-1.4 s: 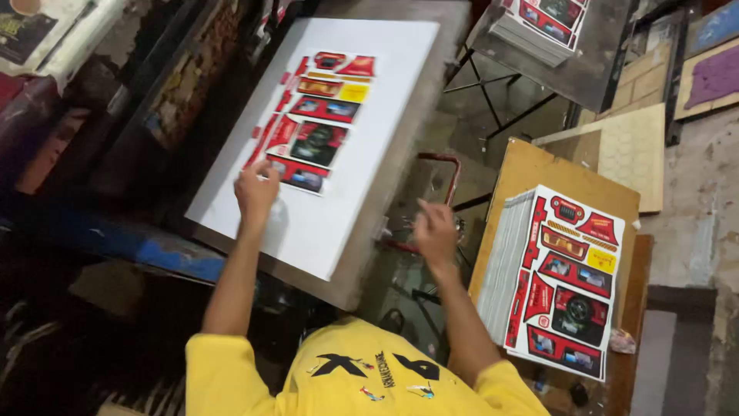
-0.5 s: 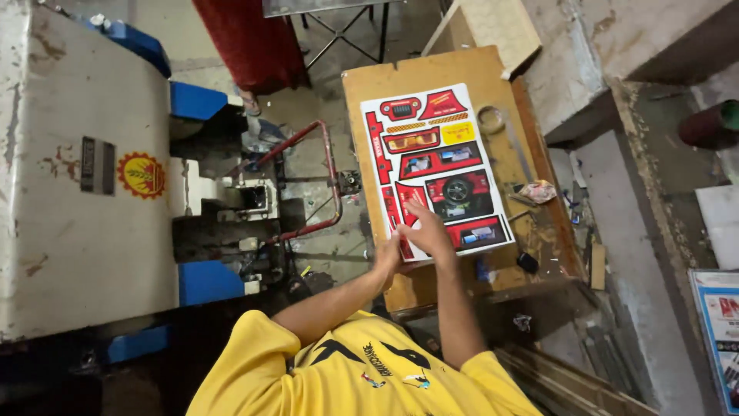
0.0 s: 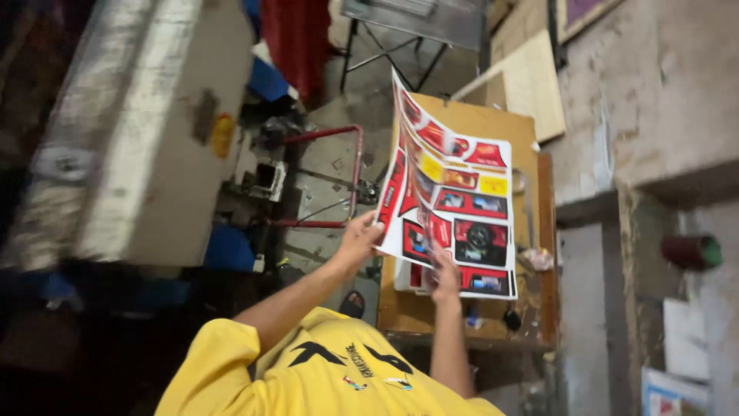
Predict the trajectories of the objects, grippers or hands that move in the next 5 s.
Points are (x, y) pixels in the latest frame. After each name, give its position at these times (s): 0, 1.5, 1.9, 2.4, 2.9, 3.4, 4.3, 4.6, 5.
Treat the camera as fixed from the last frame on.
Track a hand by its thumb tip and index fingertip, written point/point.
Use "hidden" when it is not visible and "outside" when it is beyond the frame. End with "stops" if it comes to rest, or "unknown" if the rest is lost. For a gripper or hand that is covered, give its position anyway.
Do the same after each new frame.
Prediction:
red car sticker sheet: (418, 185) hidden hidden hidden outside stops
red car sticker sheet: (473, 217) (473, 217) (476, 214) (439, 193) (231, 111) (158, 120) hidden hidden hidden
red car sticker sheet: hidden hidden hidden (474, 220) (474, 220) (474, 220) (456, 210) (456, 208) (398, 175)
left hand: (382, 225)/(390, 215) (341, 261)/(342, 256) (424, 268)/(427, 278) (398, 221)/(400, 205) (181, 178)/(189, 189) (102, 179)/(89, 184) (412, 274)/(417, 279) (430, 258)/(432, 259) (344, 216)/(349, 206)
right hand: (438, 254)/(434, 243) (399, 262)/(414, 232) (425, 252)/(436, 233) (455, 263)/(456, 255) (275, 173)/(282, 156) (236, 178)/(229, 155) (419, 249)/(427, 227) (468, 261)/(489, 246) (413, 232)/(404, 226)

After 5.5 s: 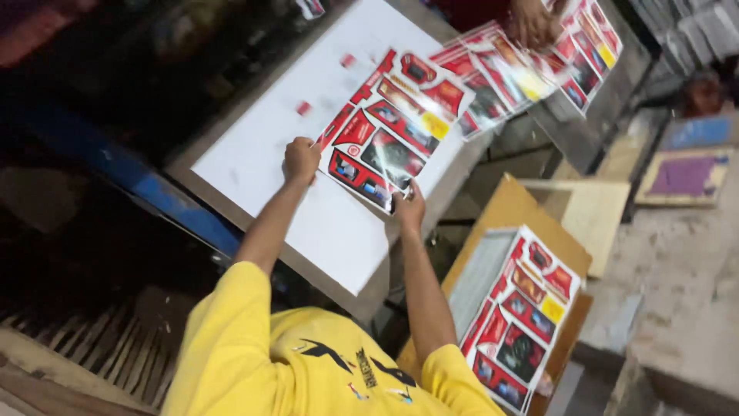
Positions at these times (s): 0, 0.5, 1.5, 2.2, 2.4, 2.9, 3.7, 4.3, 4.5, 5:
red car sticker sheet: (393, 127) (334, 107) hidden (588, 47) stops
red car sticker sheet: (522, 318) (522, 318) (553, 339) (462, 151) (392, 111) (339, 110) hidden hidden hidden (618, 75)
red car sticker sheet: hidden hidden hidden (522, 305) (522, 305) (522, 305) (545, 322) (573, 319) (557, 257) (376, 118)
left hand: (318, 143)/(315, 149) (277, 143)/(267, 142) (501, 363)/(500, 369) (389, 193)/(389, 204) (314, 137)/(309, 145) (258, 132)/(247, 127) (471, 362)/(472, 352) (535, 342)/(541, 333) (505, 283)/(507, 289) (304, 134)/(301, 141)
right hand: (395, 190)/(409, 174) (425, 231)/(428, 216) (530, 381)/(549, 365) (473, 251)/(478, 232) (393, 190)/(405, 173) (408, 221)/(423, 198) (494, 337)/(514, 320) (543, 377)/(544, 373) (529, 328)/(518, 325) (392, 190)/(401, 175)

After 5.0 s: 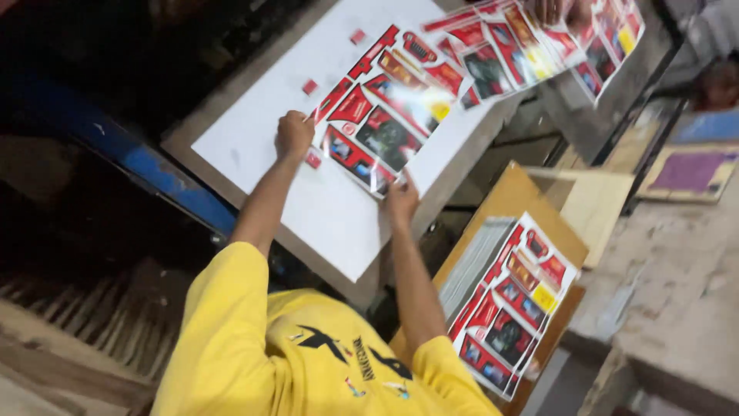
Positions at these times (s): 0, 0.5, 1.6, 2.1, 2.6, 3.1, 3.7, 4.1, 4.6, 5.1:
red car sticker sheet: (387, 110) (613, 75) (613, 75) (613, 75) (613, 75) (613, 75) (613, 75) (613, 75) (613, 75) hidden
red car sticker sheet: (514, 303) (514, 303) (538, 317) (514, 211) (380, 98) (410, 106) stops
red car sticker sheet: hidden hidden hidden (521, 312) (521, 312) (521, 312) (527, 311) (529, 299) (458, 173) (397, 98)
left hand: (312, 119)/(309, 127) (304, 156)/(302, 149) (495, 354)/(494, 350) (435, 247)/(439, 247) (304, 113)/(300, 117) (348, 207)/(351, 198) (473, 369)/(472, 355) (504, 337)/(507, 330) (420, 212)/(424, 216) (327, 100)/(321, 103)
right hand: (397, 183)/(407, 169) (456, 269)/(468, 256) (510, 354)/(526, 345) (489, 297)/(503, 276) (381, 176)/(395, 160) (470, 304)/(496, 296) (485, 338)/(505, 323) (529, 390)/(549, 393) (482, 268)/(481, 250) (400, 169)/(408, 157)

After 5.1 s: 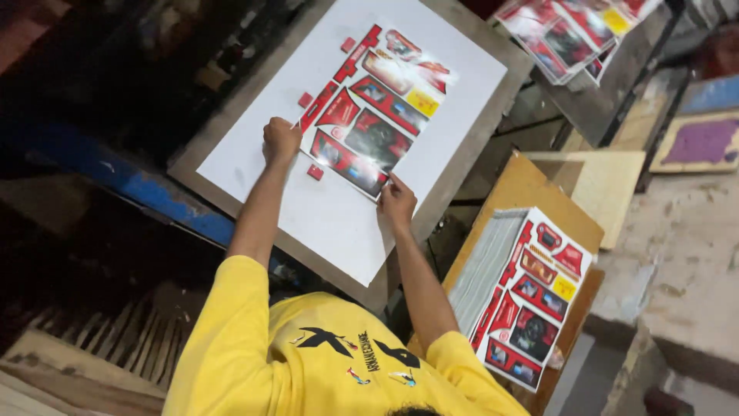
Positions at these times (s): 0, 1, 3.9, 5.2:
red car sticker sheet: (372, 110) hidden hidden outside
red car sticker sheet: (531, 296) (531, 296) (537, 290) (283, 78)
left hand: (300, 127)/(294, 130) (476, 398)/(479, 381) (435, 404)/(425, 383) (195, 101)/(179, 101)
right hand: (383, 184)/(389, 170) (468, 338)/(486, 322) (472, 311)/(494, 292) (321, 147)/(319, 127)

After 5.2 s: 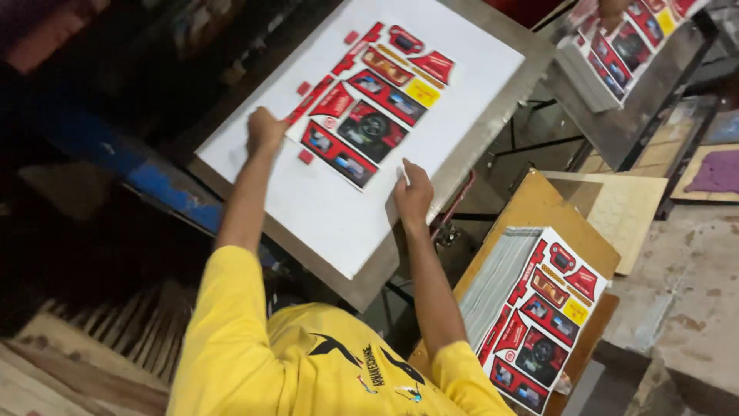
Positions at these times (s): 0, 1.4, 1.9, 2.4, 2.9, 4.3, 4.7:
red car sticker sheet: (369, 104) hidden (416, 84) (416, 84) hidden hidden hidden
red car sticker sheet: (543, 321) (563, 327) (462, 157) (369, 99) hidden (424, 129) (424, 129)
red car sticker sheet: hidden hidden (533, 294) (533, 294) (542, 322) (479, 187) (392, 113)
left hand: (286, 119)/(270, 118) (498, 340)/(485, 350) (385, 182)/(383, 191) (283, 112)/(271, 111) (389, 261)/(393, 258) (419, 227)/(419, 236) (316, 128)/(311, 132)
right hand: (407, 177)/(409, 159) (530, 356)/(550, 346) (463, 233)/(476, 215) (403, 182)/(413, 161) (544, 376)/(569, 401) (499, 282)/(503, 260) (389, 191)/(399, 173)

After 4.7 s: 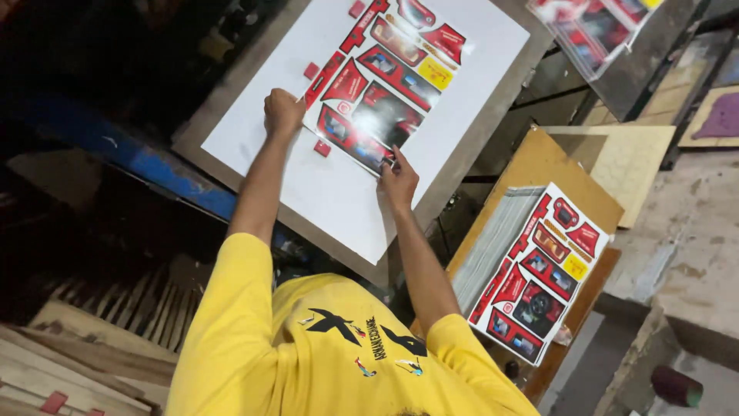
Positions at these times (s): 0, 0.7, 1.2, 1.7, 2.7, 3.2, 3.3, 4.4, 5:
red car sticker sheet: (383, 81) hidden hidden hidden outside hidden hidden hidden hidden
red car sticker sheet: (539, 273) (539, 273) (531, 263) (526, 256) (342, 66) hidden hidden hidden (613, 53)
small black case: (512, 370) (512, 370) (512, 370) (512, 370) (512, 370) (512, 370) (512, 370) (640, 237) (599, 256)
left hand: (302, 102)/(296, 107) outside (489, 316)/(486, 321) (525, 309)/(534, 303) (263, 85)/(247, 84) (464, 309)/(464, 313) (472, 328)/(473, 327) (464, 318)/(457, 318) (471, 310)/(463, 310)
right hand: (385, 166)/(394, 147) (498, 306)/(531, 296) (505, 309)/(521, 292) (530, 334)/(530, 326) (399, 179)/(404, 163) (469, 366)/(467, 366) (491, 385)/(495, 381) (700, 279)/(686, 272) (618, 264)/(620, 263)

